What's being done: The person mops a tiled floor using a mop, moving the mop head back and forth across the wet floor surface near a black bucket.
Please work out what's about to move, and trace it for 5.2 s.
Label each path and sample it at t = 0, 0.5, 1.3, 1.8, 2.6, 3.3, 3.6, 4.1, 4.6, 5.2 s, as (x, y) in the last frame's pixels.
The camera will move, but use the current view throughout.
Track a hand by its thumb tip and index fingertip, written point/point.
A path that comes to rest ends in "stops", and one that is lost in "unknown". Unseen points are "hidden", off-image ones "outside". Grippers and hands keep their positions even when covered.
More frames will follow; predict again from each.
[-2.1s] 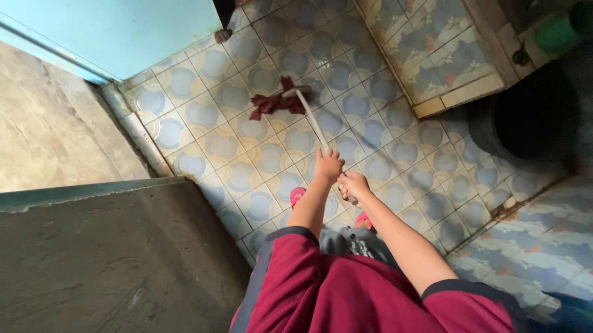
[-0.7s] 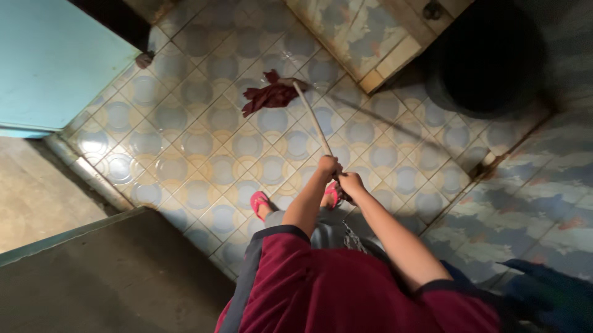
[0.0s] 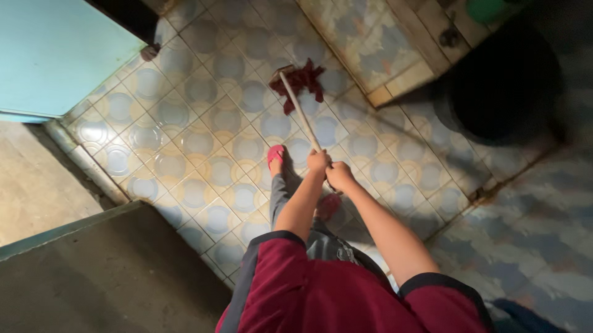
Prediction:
mop with red cloth head and pale handle: (295, 99) (196, 79) (316, 46) (270, 34) (166, 45) (262, 1) (219, 31) (137, 107) (127, 154) (225, 85)
left hand: (327, 148)/(324, 145) (247, 118)/(245, 119) (343, 109)/(338, 109) (297, 87)/(295, 84) (230, 78)/(229, 79) (295, 66)/(288, 64) (266, 83)/(263, 83) (200, 136)/(193, 136) (190, 154)/(189, 154) (288, 120)/(282, 120)
right hand: (326, 165)/(327, 175) (255, 138)/(259, 143) (338, 123)/(337, 138) (289, 97)/(289, 112) (238, 92)/(244, 96) (289, 77)/(289, 89) (263, 101)/(266, 112) (209, 154)/(216, 155) (208, 166)/(213, 164) (296, 141)/(300, 150)

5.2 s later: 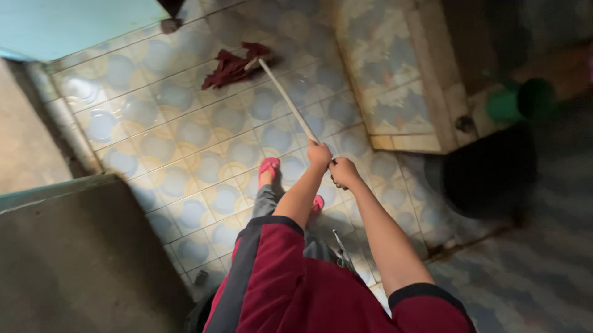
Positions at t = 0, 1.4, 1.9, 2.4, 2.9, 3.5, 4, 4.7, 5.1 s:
mop with red cloth head and pale handle: (279, 87) (187, 153) (123, 194) (183, 156) (256, 127) (253, 137) (175, 126) (134, 153) (125, 131)
left hand: (323, 140)/(316, 138) (238, 186)/(226, 182) (188, 209)/(187, 208) (241, 186)/(239, 181) (290, 175)/(288, 173) (273, 182)/(270, 182) (218, 173)/(216, 166) (175, 190)/(165, 182) (165, 191)/(157, 185)
right hand: (329, 163)/(329, 172) (241, 206)/(245, 216) (195, 230)/(201, 234) (251, 205)/(255, 213) (291, 195)/(293, 205) (263, 207)/(263, 208) (209, 205)/(209, 196) (196, 201)/(199, 204) (191, 175)/(196, 180)

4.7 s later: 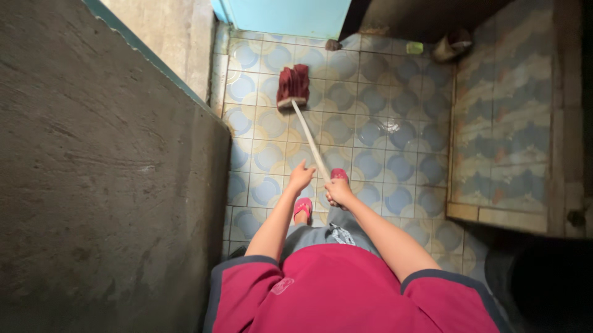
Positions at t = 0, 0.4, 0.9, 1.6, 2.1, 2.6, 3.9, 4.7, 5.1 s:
mop with red cloth head and pale handle: (304, 123) (307, 104) (307, 89) (293, 67) (306, 86) (289, 65) (311, 102) (306, 108) (286, 84)
left hand: (315, 167)/(305, 157) (308, 163)/(299, 156) (327, 162)/(316, 155) (318, 168)/(308, 162) (320, 169)/(311, 163) (317, 171)/(308, 167) (317, 181)/(309, 175) (320, 185)/(312, 180) (320, 191)/(311, 186)
right hand: (325, 184)/(325, 188) (332, 162)/(333, 168) (344, 141)/(345, 147) (321, 114)/(326, 119) (353, 142)/(354, 143) (322, 116)/(326, 121) (361, 157)/(356, 146) (355, 156)/(354, 153) (326, 122)/(328, 125)

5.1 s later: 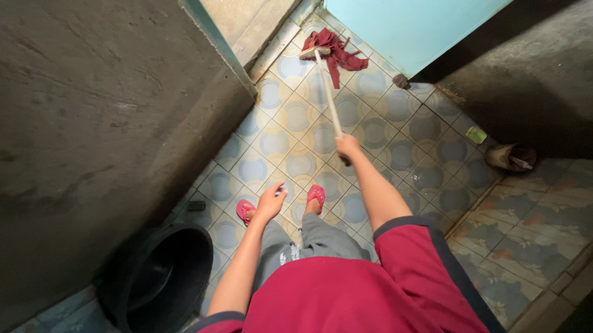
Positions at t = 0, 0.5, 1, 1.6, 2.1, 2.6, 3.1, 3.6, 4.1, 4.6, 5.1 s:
mop with red cloth head and pale handle: (324, 80) (317, 110) (320, 81) (317, 82) (339, 93) (380, 95) (370, 117) (380, 107) (376, 117) (369, 134) (387, 134)
left hand: (285, 192)/(282, 183) (280, 190)/(278, 180) (280, 187)/(279, 178) (281, 184)/(280, 175) (284, 180)/(284, 171) (297, 187)/(297, 178) (301, 187)/(301, 177) (299, 186)/(300, 177) (287, 183)/(290, 174) (272, 188)/(276, 180) (280, 190)/(285, 182)
right hand: (336, 137)/(337, 142) (327, 188)/(330, 187) (326, 142)/(327, 142) (328, 143)/(327, 149) (340, 155)/(347, 163) (369, 144)/(374, 152) (359, 177)/(362, 182) (364, 161)/(367, 168) (361, 155)/(366, 164) (344, 192)/(345, 202) (363, 173)/(362, 181)

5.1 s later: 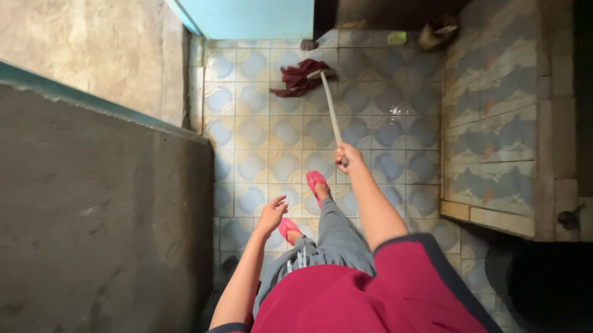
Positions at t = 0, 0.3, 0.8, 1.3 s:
mop with red cloth head and pale handle: (329, 96) (337, 98) (344, 94) (303, 139)
right hand: (337, 139)/(341, 145) (343, 148)/(348, 157) (363, 136)/(364, 146) (336, 206)/(341, 220)

